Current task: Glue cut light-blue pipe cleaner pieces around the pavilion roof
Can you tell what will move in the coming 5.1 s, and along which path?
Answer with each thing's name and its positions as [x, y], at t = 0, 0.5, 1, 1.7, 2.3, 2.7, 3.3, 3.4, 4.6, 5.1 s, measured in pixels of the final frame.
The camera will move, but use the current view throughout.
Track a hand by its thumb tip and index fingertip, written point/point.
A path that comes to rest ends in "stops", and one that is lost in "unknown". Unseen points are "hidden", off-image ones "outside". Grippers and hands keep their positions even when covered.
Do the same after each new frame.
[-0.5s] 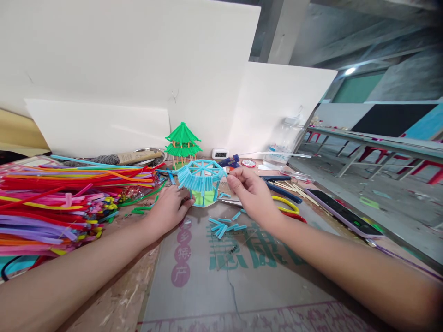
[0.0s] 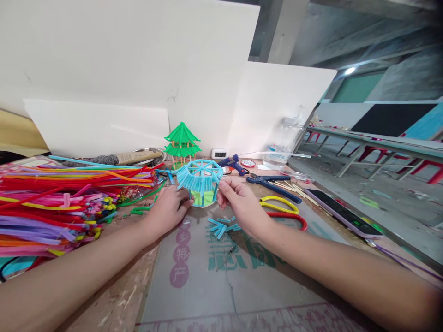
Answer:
right hand: [218, 180]/[221, 194] [214, 183]/[217, 196] [212, 184]/[215, 196] [213, 184]/[216, 198] [214, 183]/[215, 198] [217, 192]/[215, 172] [210, 198]/[206, 177] [210, 198]/[205, 178] [216, 201]/[209, 181] [215, 201]/[208, 184]

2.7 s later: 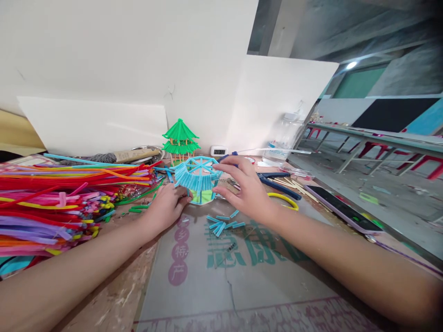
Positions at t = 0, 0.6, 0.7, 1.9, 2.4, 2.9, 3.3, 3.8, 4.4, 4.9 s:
right hand: [215, 189]/[213, 169] [209, 195]/[204, 175] [209, 196]/[204, 175] [215, 199]/[207, 179] [214, 198]/[206, 182] [215, 197]/[208, 179] [210, 199]/[210, 172] [209, 196]/[208, 178] [212, 193]/[210, 175] [224, 181]/[228, 190]

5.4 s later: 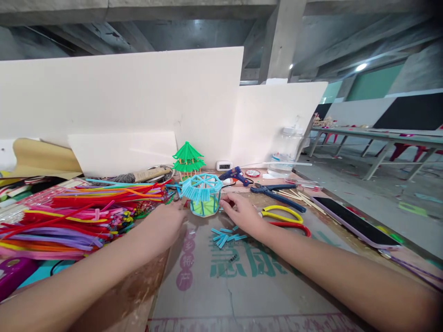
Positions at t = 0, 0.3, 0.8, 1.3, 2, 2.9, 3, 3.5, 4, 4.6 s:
right hand: [221, 202]/[222, 208] [220, 204]/[219, 204] [215, 207]/[213, 209] [215, 209]/[217, 213] [221, 200]/[220, 199] [228, 199]/[223, 201] [226, 199]/[220, 199] [217, 205]/[217, 211] [219, 204]/[219, 211] [220, 204]/[221, 211]

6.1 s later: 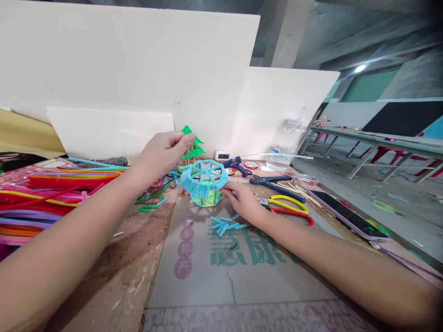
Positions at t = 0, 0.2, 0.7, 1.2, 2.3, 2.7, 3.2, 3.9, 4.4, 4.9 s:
light-blue pipe cleaner pavilion: [204, 183] [205, 187] [207, 193] [206, 186] stops
left hand: [195, 136]/[189, 154] [187, 147]/[189, 146] [198, 152]/[189, 164] [204, 167]/[206, 172] [210, 170]/[210, 177] [212, 175]/[209, 180] [180, 138]/[177, 153] [188, 155]/[195, 159] [209, 175]/[208, 179] [210, 176]/[207, 181]
right hand: [223, 191]/[222, 197] [227, 191]/[220, 191] [228, 190]/[218, 188] [224, 190]/[223, 197] [222, 192]/[223, 199] stops

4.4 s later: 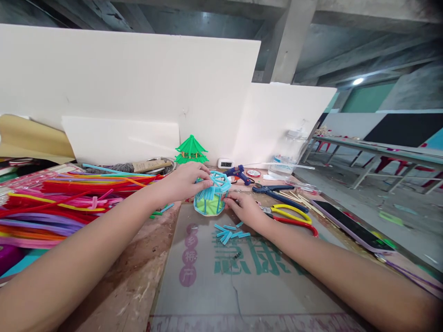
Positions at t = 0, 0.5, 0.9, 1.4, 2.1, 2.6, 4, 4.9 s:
left hand: [213, 183]/[212, 186] [215, 184]/[211, 189] [215, 184]/[211, 187] [215, 179]/[213, 184] [197, 218]/[190, 226] [202, 208]/[196, 212] [200, 206]/[201, 198] [196, 203]/[191, 208]
right hand: [225, 199]/[227, 208] [224, 199]/[227, 209] [224, 200]/[227, 209] [225, 199]/[227, 209] [226, 198]/[227, 203] [227, 198]/[226, 203] [228, 191]/[231, 197] [232, 195]/[233, 199]

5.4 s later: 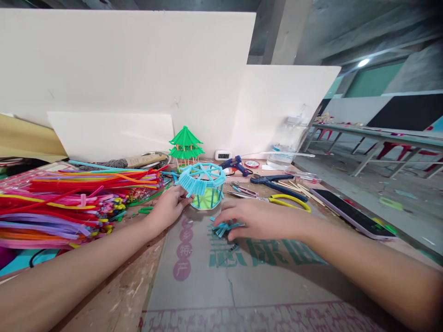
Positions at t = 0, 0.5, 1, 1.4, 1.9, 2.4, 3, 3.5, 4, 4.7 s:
short light-blue pipe cleaner piece: hidden [218, 221] [221, 212] stops
dark blue hot glue gun: [235, 163] [235, 163] [235, 163] [235, 163] [235, 163] [232, 163] [240, 155] [238, 159] stops
left hand: [191, 197]/[187, 202] [190, 195]/[188, 201] [192, 196]/[188, 201] [192, 198]/[188, 204] [193, 199]/[192, 201] [193, 199]/[193, 201] [194, 199]/[195, 200] [185, 161]/[185, 160] [194, 158]/[195, 155] [192, 157]/[189, 154]
right hand: [230, 237]/[217, 229] [229, 223]/[223, 225] [224, 215]/[225, 215] [237, 209]/[235, 206] [241, 177]/[245, 176] [233, 170]/[236, 170] [238, 164]/[240, 165] [235, 167]/[240, 168] stops

